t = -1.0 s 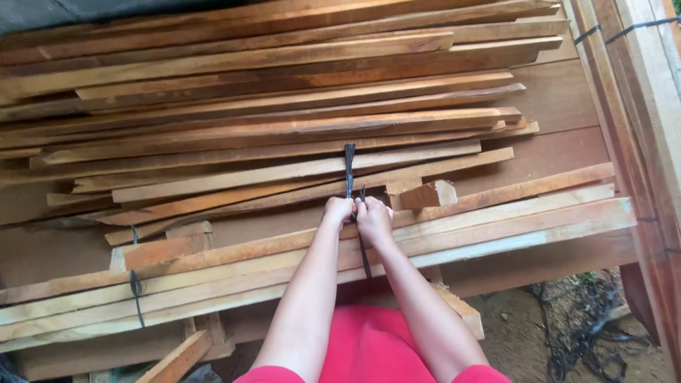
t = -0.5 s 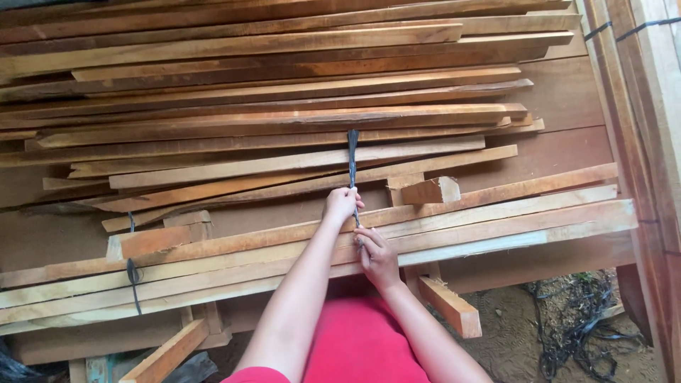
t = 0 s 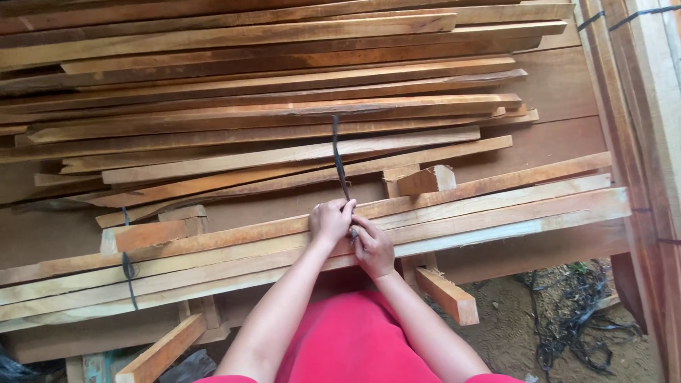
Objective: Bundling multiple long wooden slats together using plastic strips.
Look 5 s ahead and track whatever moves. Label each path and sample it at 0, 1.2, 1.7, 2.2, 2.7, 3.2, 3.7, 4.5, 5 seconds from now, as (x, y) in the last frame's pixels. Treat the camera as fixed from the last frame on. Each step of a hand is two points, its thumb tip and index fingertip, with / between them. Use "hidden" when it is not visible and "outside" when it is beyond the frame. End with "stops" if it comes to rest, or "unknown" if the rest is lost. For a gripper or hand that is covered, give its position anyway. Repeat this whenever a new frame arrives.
black plastic strip: (347, 196) (345, 199) (340, 197) (343, 193) (351, 199) (352, 200) (354, 199) (354, 207) (353, 210)
left hand: (352, 202)/(349, 210) (348, 199)/(350, 208) (335, 199)/(339, 201) (341, 185)/(344, 191) (339, 202)/(348, 199) (350, 201)/(348, 198) (347, 203)/(348, 200) (351, 199)/(351, 199) (352, 198)/(350, 197)
right hand: (356, 234)/(351, 229) (352, 197)/(347, 208) (348, 199)/(338, 193) (341, 200)/(341, 199) (348, 198)/(344, 201) (350, 196)/(351, 198) (349, 202)/(344, 198) (350, 205)/(351, 210) (350, 205)/(350, 207)

